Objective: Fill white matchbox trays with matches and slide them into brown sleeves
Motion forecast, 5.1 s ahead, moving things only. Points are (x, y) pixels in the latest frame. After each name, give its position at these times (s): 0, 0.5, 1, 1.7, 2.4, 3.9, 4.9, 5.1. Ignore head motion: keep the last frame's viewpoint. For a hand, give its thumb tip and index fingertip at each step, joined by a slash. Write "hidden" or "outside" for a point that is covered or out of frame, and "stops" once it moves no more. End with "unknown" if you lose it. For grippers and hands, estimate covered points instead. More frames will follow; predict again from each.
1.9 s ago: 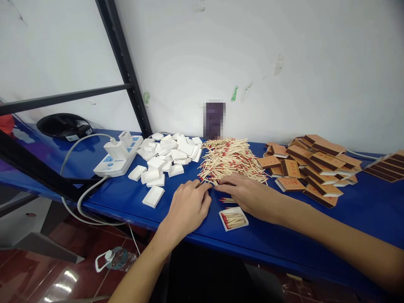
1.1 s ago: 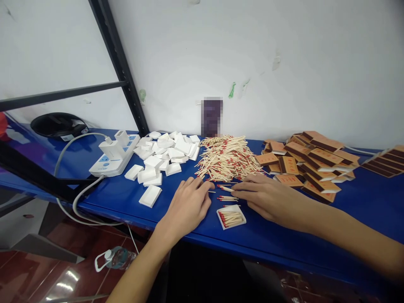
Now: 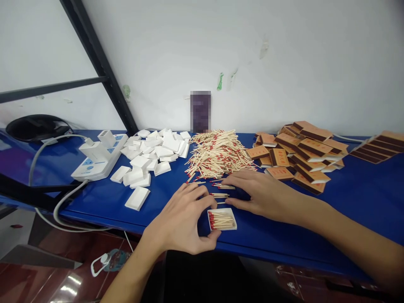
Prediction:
small bunch of matches: (220, 196) (219, 196) (220, 198) (220, 198) (220, 198) (221, 195) (225, 186) (220, 208)
left hand: (216, 233)/(214, 213) (211, 211)/(208, 199) (217, 217)/(216, 195) (221, 215)/(214, 185) (224, 218)/(217, 185) (226, 240)/(215, 201) (209, 208)/(209, 199) (209, 216)/(211, 202)
right hand: (227, 199)/(220, 186) (221, 197)/(221, 190) (233, 190)/(225, 191) (237, 189)/(229, 190) (234, 192)/(223, 189) (224, 195)/(224, 200) (230, 187)/(229, 192) (227, 204)/(226, 212)

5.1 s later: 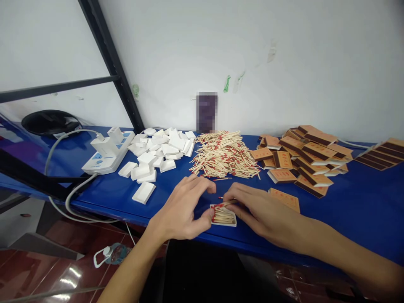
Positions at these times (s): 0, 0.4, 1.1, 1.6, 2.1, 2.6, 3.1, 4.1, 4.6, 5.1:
small bunch of matches: (222, 205) (224, 211) (226, 212) hidden hidden hidden hidden hidden hidden hidden
left hand: (212, 211)/(215, 198) (222, 225)/(222, 207) (229, 234)/(219, 208) (227, 228)/(222, 212) (224, 228)/(223, 213) (220, 223)/(224, 212) (221, 223)/(222, 216) unknown
right hand: (229, 201)/(228, 208) (229, 209)/(230, 216) (226, 215)/(225, 218) (230, 212)/(234, 218) (235, 197)/(233, 200) (236, 204)/(242, 208) (236, 211)/(240, 214) (234, 188)/(225, 184) (237, 184)/(227, 182) (247, 199)/(237, 200)

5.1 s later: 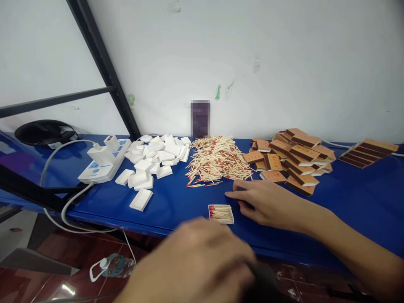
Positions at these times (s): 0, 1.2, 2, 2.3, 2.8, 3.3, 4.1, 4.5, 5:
white matchbox tray: (221, 214) (221, 214) (221, 214) (221, 214) (221, 214) (221, 214) (211, 217) stops
small bunch of matches: hidden (204, 186) (208, 195) (211, 193) (211, 194) (210, 194) (206, 194) (211, 194) (210, 196)
left hand: (227, 234)/(242, 238) (195, 190)/(198, 190) (194, 197)/(200, 198) (202, 194)/(207, 188) (196, 194)/(203, 192) (201, 199)/(207, 192) (207, 224)/(202, 212) (206, 225)/(202, 212) (208, 222)/(211, 195)
right hand: (242, 202)/(233, 203) (232, 195)/(214, 189) (226, 194)/(222, 195) (226, 194)/(220, 196) (233, 188)/(227, 189) (219, 196)/(210, 193) (213, 195)/(210, 200) (216, 194)/(213, 198) (217, 195)/(213, 200)

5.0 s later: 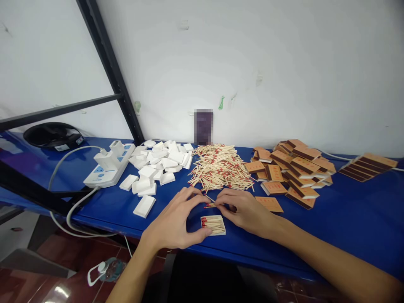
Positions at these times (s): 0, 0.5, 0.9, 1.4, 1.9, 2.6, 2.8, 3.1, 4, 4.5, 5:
white matchbox tray: (213, 225) (213, 224) (213, 224) (211, 225) (212, 225) (213, 220) (213, 219) (209, 218) (213, 218) stops
small bunch of matches: (211, 205) (213, 203) (215, 204) (218, 206) (220, 203) (220, 204) (217, 203) (210, 217) (213, 214) (213, 213) hidden
left hand: (209, 231)/(213, 204) (209, 225)/(212, 203) (209, 223)/(206, 210) (212, 239)/(205, 216) (212, 236)/(205, 217) (214, 233)/(205, 214) (214, 231)/(205, 213) (216, 232)/(203, 213) (203, 224)/(205, 214) (203, 217)/(206, 214) (210, 227)/(216, 217)
right hand: (219, 203)/(215, 208) (224, 206)/(219, 211) (219, 206)/(210, 200) (223, 206)/(216, 207) (230, 206)/(229, 208) (229, 208)/(232, 209) (226, 209)/(228, 208) (218, 224)/(228, 220) (222, 214)/(217, 216) (224, 212)/(218, 216) (265, 210)/(256, 200)

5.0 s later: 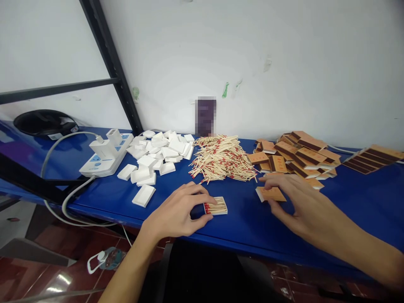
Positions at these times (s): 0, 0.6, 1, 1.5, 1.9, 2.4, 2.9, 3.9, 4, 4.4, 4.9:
brown matchbox sleeve: (271, 194) (245, 200) (235, 204) (235, 206) (221, 208) (239, 223) (292, 197) (390, 151) stops
white matchbox tray: (144, 195) (144, 195) (144, 195) (144, 195) (144, 195) (144, 195) (144, 195) (144, 195) (144, 195) (145, 195) (188, 210)
brown matchbox sleeve: hidden hidden hidden hidden hidden hidden hidden hidden hidden (331, 166) (274, 202)
left hand: (212, 216)/(218, 206) (210, 213)/(217, 199) (208, 213)/(217, 199) (209, 211)/(213, 199) (213, 218)/(218, 199) (212, 210)/(212, 198) (177, 179)/(170, 197) (186, 181)/(165, 193) (178, 181)/(154, 193) (148, 189)/(138, 187) (180, 217)/(181, 207)
right hand: (268, 200)/(260, 190) (252, 207)/(241, 202) (239, 212)/(235, 204) (238, 216)/(233, 204) (225, 219)/(218, 205) (242, 228)/(224, 210) unknown

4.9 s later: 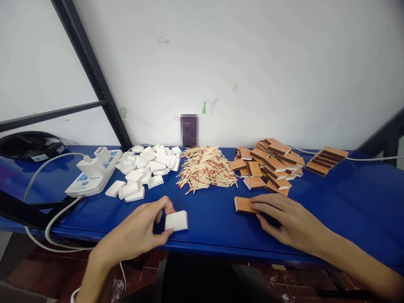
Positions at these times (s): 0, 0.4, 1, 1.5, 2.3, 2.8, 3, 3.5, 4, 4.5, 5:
white matchbox tray: (177, 221) (199, 221) (199, 215) (205, 223) (205, 223) (205, 223) (205, 223) (205, 223) (205, 223) (209, 230) (210, 229)
brown matchbox sleeve: (246, 205) (248, 202) (251, 198) (253, 193) stops
small bunch of matches: hidden hidden (216, 189) (211, 205) (213, 204) (211, 205) stops
left hand: (169, 229)/(169, 219) (191, 231)/(188, 222) (197, 224)/(194, 215) (205, 238)/(203, 216) (206, 239)/(209, 209) (206, 233)/(207, 209) (205, 234)/(208, 210) (205, 233)/(206, 210) (204, 235)/(203, 218) (211, 245)/(207, 224) (202, 218)/(208, 207)
right hand: (263, 212)/(252, 206) (231, 194)/(225, 194) (219, 190)/(217, 193) (213, 204)/(212, 206) (226, 203)/(221, 204) (221, 203)/(216, 208) (222, 203)/(214, 206) (221, 203)/(214, 206) (221, 208)/(214, 209) (217, 208)/(216, 211) (220, 201)/(215, 203)

